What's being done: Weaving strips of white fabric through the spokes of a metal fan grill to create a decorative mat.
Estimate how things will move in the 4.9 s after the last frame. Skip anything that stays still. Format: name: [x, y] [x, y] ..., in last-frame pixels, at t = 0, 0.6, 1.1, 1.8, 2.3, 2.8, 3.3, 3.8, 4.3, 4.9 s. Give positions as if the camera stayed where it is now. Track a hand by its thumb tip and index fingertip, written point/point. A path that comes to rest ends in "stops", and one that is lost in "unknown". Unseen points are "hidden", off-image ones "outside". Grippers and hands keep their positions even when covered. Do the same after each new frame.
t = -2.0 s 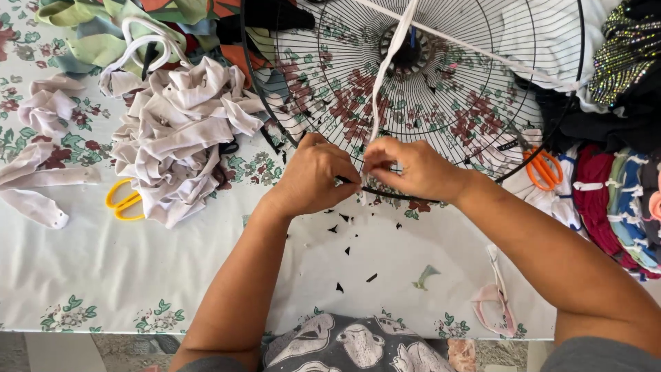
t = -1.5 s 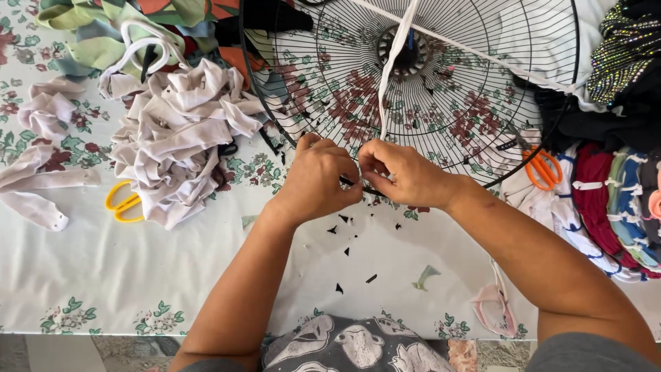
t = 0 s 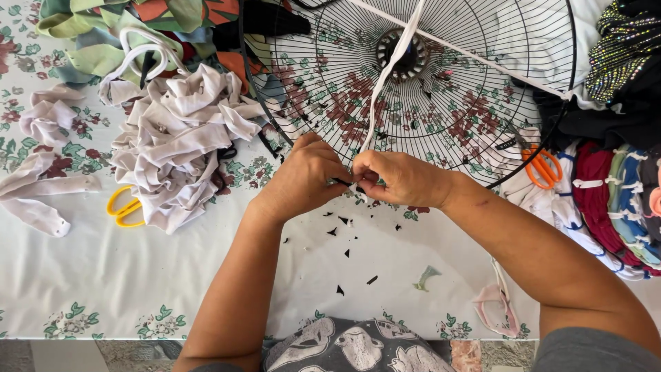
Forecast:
right hand: [363, 188]/[360, 172] [361, 188]/[356, 177] [365, 192]/[359, 187] [364, 180]/[358, 174] [366, 192]/[362, 188] [369, 189]/[362, 183] [367, 192]/[361, 189] [366, 193]/[360, 189] [368, 193]/[363, 185] [365, 193]/[367, 176]

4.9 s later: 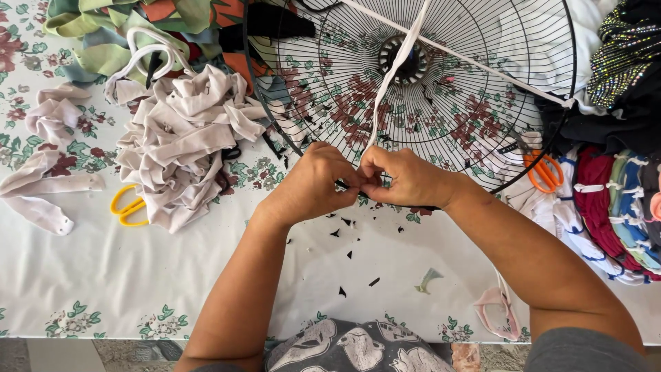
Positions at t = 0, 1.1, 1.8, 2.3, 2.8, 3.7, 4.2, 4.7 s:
long white fabric strip: [384, 87] [382, 87] [386, 86] [388, 88] [398, 95] stops
left hand: [352, 196]/[356, 187] [348, 196]/[348, 189] [356, 190]/[354, 183] [364, 187]/[360, 183] [367, 202]/[373, 190] [360, 190]/[372, 177] [371, 203]/[376, 177] [374, 205]/[378, 193]
right hand: [368, 193]/[371, 176] [365, 193]/[363, 183] [374, 189]/[377, 170] [363, 197]/[379, 157] [379, 218]/[387, 164] [384, 216]/[393, 165] [385, 213]/[398, 164] [386, 218]/[395, 168]

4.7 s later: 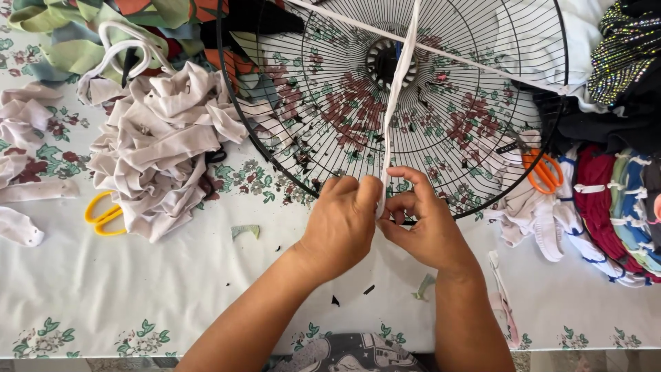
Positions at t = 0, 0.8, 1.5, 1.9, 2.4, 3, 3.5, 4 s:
long white fabric strip: [393, 99] [389, 97] [392, 100] [396, 99] [393, 97] [393, 96] [398, 93] [404, 91]
left hand: [367, 211]/[371, 199] [363, 208]/[365, 182] [361, 211]/[368, 183] [369, 206]/[371, 191] [363, 196]/[361, 175] [368, 200]/[369, 180] [377, 191]/[366, 153] [364, 202]/[361, 158]
right hand: [379, 225]/[388, 174] [375, 218]/[385, 169] [376, 223]/[383, 168] [377, 221]/[392, 163] [380, 218]/[395, 164] [383, 216]/[395, 164] [378, 207]/[388, 169] [395, 182]/[396, 166]

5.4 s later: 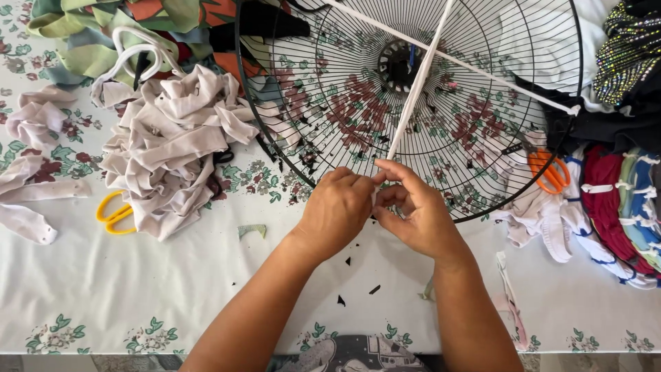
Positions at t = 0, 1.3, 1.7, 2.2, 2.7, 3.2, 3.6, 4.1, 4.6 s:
long white fabric strip: [413, 98] [389, 98] [401, 97] [400, 97] [405, 97] [405, 96] [399, 99] stops
left hand: [370, 200]/[376, 180] [364, 195]/[372, 150] [373, 211]/[380, 177] [369, 198]/[380, 190] [365, 220]/[368, 219] [371, 226]/[373, 221] [374, 224]/[380, 216] [370, 220]/[375, 213] [369, 219]/[373, 215]
right hand: [374, 212]/[376, 163] [368, 229]/[377, 209] [372, 236]/[375, 194] [384, 197]/[383, 185] [383, 212]/[380, 207] [383, 232]/[378, 220] [379, 226]/[386, 212] stops

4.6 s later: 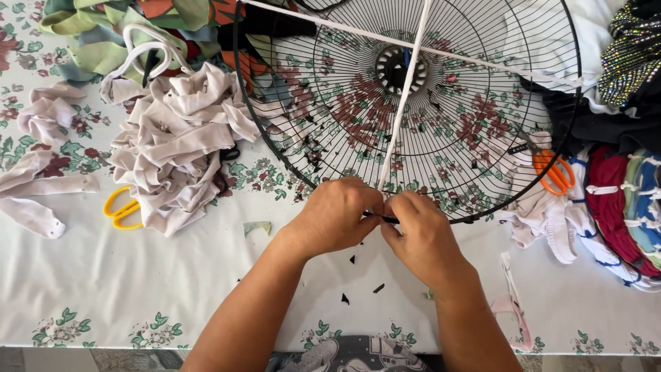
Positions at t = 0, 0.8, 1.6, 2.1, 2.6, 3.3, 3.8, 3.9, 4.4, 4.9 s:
long white fabric strip: [404, 99] [408, 95] [410, 91] [403, 98] [410, 93] [415, 92] [411, 93] [412, 92] [418, 95] [416, 99]
left hand: [373, 218]/[377, 214] [376, 220]/[383, 208] [369, 209]/[381, 162] [370, 205]/[371, 172] [376, 211]/[374, 201] [377, 191]/[371, 188] [375, 187]/[372, 180] [372, 197]/[373, 180] [366, 210]/[373, 203] [386, 201]/[383, 193]
right hand: [384, 228]/[390, 214] [379, 245]/[387, 244] [386, 224]/[386, 215] [388, 226]/[386, 216] [400, 200]/[395, 190] [389, 188]/[387, 179] [386, 191]/[381, 177] [381, 204]/[380, 171] [386, 206]/[382, 168] [395, 192]/[385, 167]

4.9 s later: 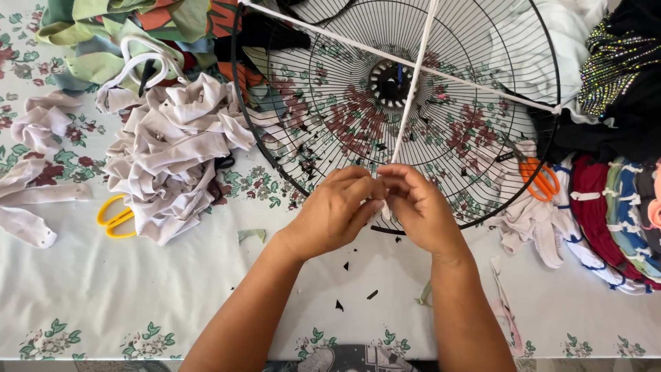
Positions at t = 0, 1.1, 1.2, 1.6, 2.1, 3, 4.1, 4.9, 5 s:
black wire fan grill: [395, 84] [391, 77] [391, 81] [391, 79] [394, 82] [389, 95] [378, 93] stops
long white fabric strip: [409, 105] [402, 98] [402, 100] [403, 96] [404, 99] [395, 106] [387, 104] [391, 96] [391, 96]
left hand: [380, 205]/[377, 198] [376, 236]/[376, 231] [372, 244]/[373, 238] [375, 248]/[375, 243] [378, 205]/[371, 186] [295, 157]/[304, 143] [243, 151]/[238, 114] [390, 174]/[385, 164] [396, 176]/[392, 164]
right hand: [389, 197]/[379, 172] [382, 234]/[374, 194] [374, 237]/[366, 199] [374, 235]/[363, 204] [357, 253]/[359, 241] [350, 238]/[343, 218] [353, 229]/[346, 205] [396, 193]/[394, 168] [408, 185]/[403, 171]

